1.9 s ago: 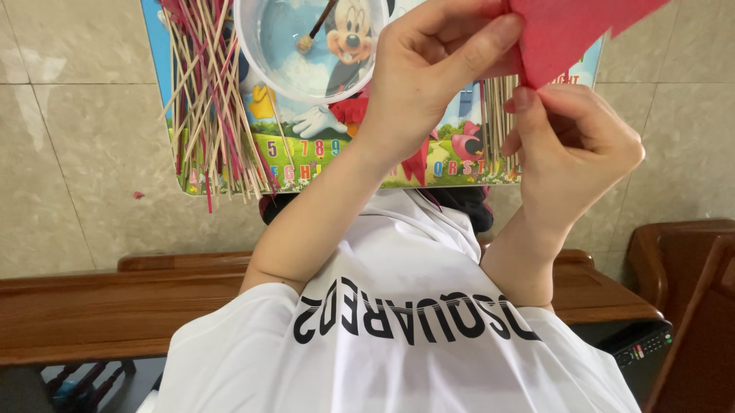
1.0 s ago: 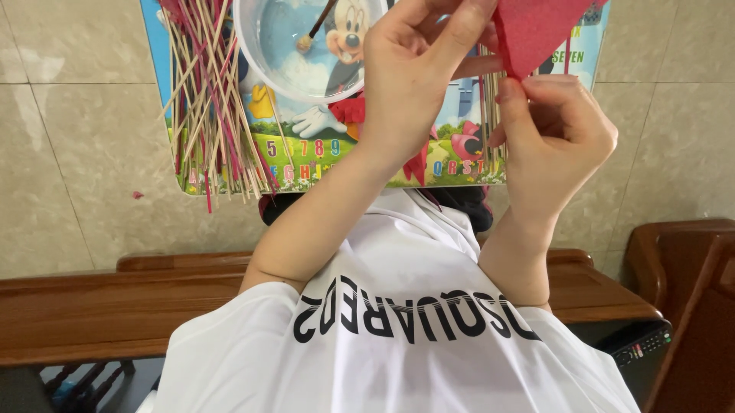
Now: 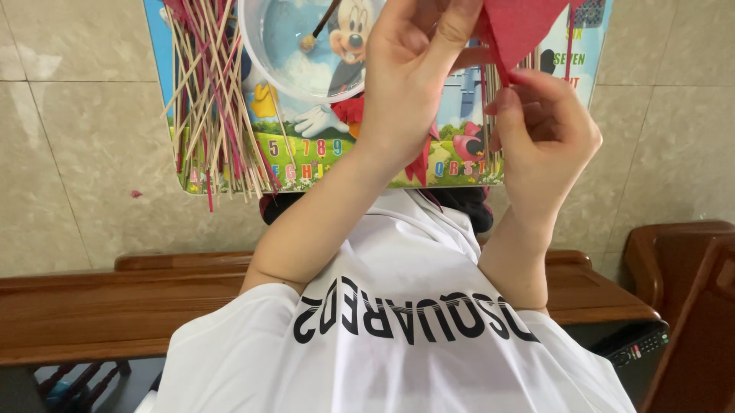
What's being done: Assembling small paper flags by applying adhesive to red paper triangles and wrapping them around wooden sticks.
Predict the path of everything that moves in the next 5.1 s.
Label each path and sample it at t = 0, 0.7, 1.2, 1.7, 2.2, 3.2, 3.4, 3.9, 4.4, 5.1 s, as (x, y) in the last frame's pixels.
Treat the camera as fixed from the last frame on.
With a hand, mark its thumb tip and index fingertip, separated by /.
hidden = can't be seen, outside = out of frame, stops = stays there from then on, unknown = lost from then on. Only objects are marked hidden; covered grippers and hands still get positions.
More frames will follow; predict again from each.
red paper flag on a wooden stick: (519, 25) (538, 23) (536, 22) (549, 16) (516, 9) (502, 17) (506, 17) (518, 18) (509, 22) (530, 19)
left hand: (464, 8)/(474, 0) (472, 23)/(489, 7) (486, 28)/(496, 11) (513, 33)/(506, 16) (494, 16)/outside (508, 48)/(461, 71) (512, 55)/(462, 73) (504, 39)/(505, 25) (483, 12)/(484, 6) (506, 39)/(503, 24)
right hand: (507, 90)/(509, 81) (522, 71)/(534, 77) (520, 72)/(530, 75) (516, 91)/(556, 60) (507, 78)/(510, 63) (514, 81)/(513, 74) (523, 79)/(521, 74) (511, 83)/(520, 74) (496, 82)/(501, 82) (497, 83)/(514, 79)

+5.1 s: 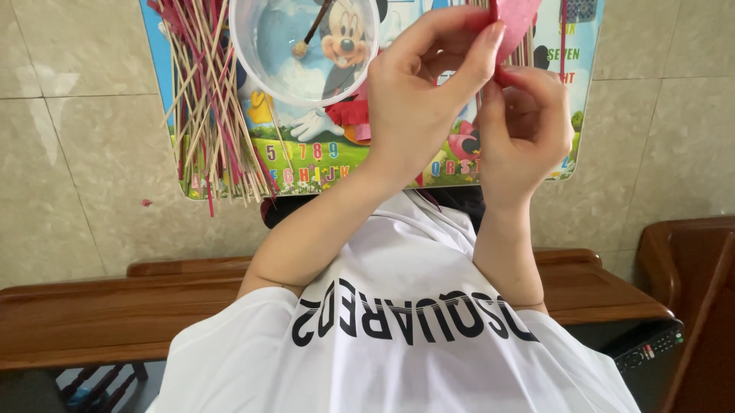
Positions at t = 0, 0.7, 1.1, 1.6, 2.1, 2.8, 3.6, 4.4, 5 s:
red paper flag on a wooden stick: (516, 18) (470, 41) (493, 90) (501, 96) (477, 93) (470, 84) (456, 74) (493, 93) (497, 122)
left hand: (491, 40)/(488, 25) (467, 64)/(491, 47) (470, 73)/(472, 54) (465, 81)/(467, 65) (476, 121)/(462, 83) (469, 88)/(449, 67) (410, 24)/(423, 12) (490, 113)/(477, 94) (464, 110)/(465, 98)
right hand: (489, 83)/(505, 78) (522, 101)/(520, 88) (518, 111)/(517, 94) (514, 112)/(513, 92) (521, 123)/(509, 102) (519, 114)/(521, 105) (534, 112)/(532, 98) (515, 118)/(516, 103) (508, 125)/(522, 107)

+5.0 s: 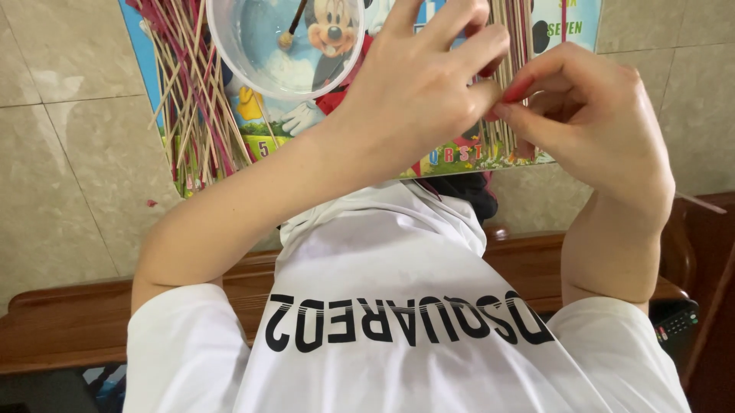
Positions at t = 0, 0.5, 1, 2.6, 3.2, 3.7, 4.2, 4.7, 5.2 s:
red paper flag on a wooden stick: (494, 110) (464, 10) (468, 36) (487, 12) (481, 8) (481, 13) (485, 15) (499, 4) outside
left hand: (458, 99)/(458, 87) outside (460, 19)/outside outside/(405, 2) (483, 50)/(482, 39) (482, 70)/(480, 66) (470, 89)/(479, 57) (449, 106)/(450, 79) (366, 154)/(368, 127)
right hand: (506, 113)/(521, 93) (525, 73)/(523, 55) (526, 93)/(526, 74) (537, 80)/(531, 67) (505, 72)/(508, 60) (508, 77)/(509, 63) (496, 71)/(500, 72) (510, 55)/(515, 55) (407, 44)/(424, 35)

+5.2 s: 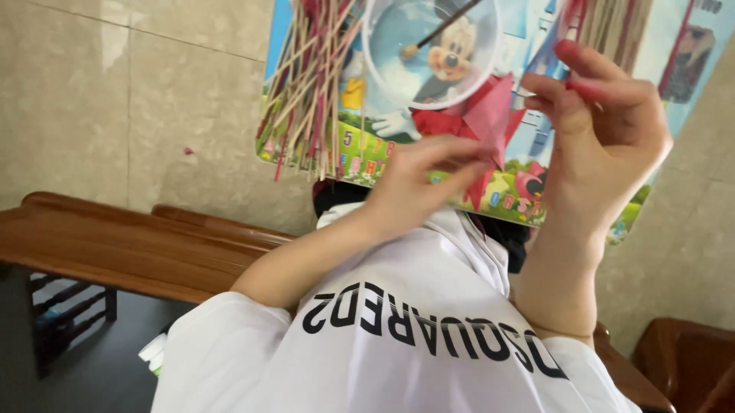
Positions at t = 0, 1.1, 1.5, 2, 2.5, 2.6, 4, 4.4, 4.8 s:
thin wooden stick with red side: hidden hidden hidden hidden hidden hidden (647, 52) (696, 73) (644, 67)
left hand: (476, 170)/(487, 148) (340, 16)/outside (332, 29)/(333, 17) (337, 18)/(334, 3) (475, 118)/(489, 99) (507, 133)/(521, 116) (531, 156)/(535, 146) (565, 140)/(566, 129) (647, 52)/(656, 27)
right hand: (578, 91)/(591, 88) (568, 142)/(573, 144) (576, 135)/(574, 133) (592, 133)/(608, 126) (618, 129)/(619, 131) (614, 132)/(620, 128) (628, 105)/(635, 108) (665, 115)/(663, 116) (622, 133)/(634, 130)

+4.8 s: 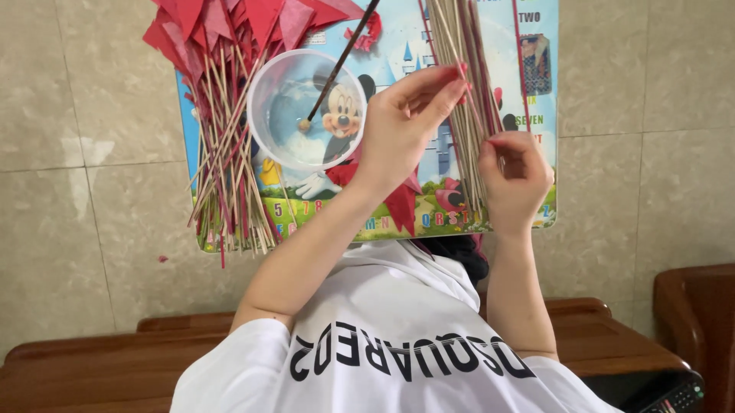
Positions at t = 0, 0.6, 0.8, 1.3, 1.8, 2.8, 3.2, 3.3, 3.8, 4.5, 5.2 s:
thin wooden stick with red side: (469, 98) (269, 96) (226, 116) (275, 132) (291, 138) stops
dark-handled glue brush: (351, 42) (376, 50) (379, 101) (456, 121) (427, 133) (449, 118) (433, 138) (435, 122) (446, 83) (421, 142) (455, 109)
left hand: (453, 93)/(456, 72) (268, 99)/(273, 86) (215, 104)/(222, 90) (275, 132)/(282, 127) (292, 136)/(297, 130) (292, 143)/(292, 133) (293, 144)/(291, 134) stops
right hand: (486, 146)/(492, 142) (385, 27)/(386, 15) (360, 93)/(355, 88) (459, 128)/(452, 117) (439, 147)/(423, 133) (467, 123)/(451, 117) (433, 141)/(421, 134) (440, 129)/(428, 123) (450, 91)/(444, 82) (420, 156)/(410, 142) (462, 113)/(451, 101)

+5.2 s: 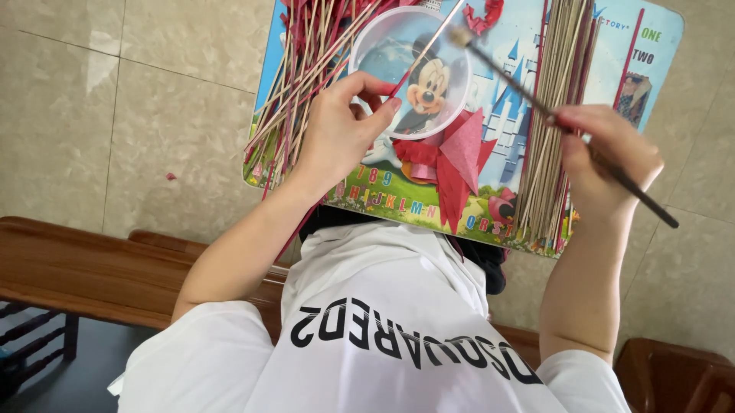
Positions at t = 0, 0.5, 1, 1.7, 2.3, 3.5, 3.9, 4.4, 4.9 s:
dark-handled glue brush: (564, 127) (541, 128) (571, 108) (560, 114) (561, 111) (581, 98) (546, 135) (555, 122) (525, 148)
right hand: (572, 134)/(571, 118) (547, 139)/(541, 129) (578, 120)/(580, 100) (560, 131)/(564, 111) (566, 130)/(572, 109) (587, 117)/(591, 99) (552, 151)/(555, 135) (561, 140)/(562, 129) (534, 159)/(536, 144)

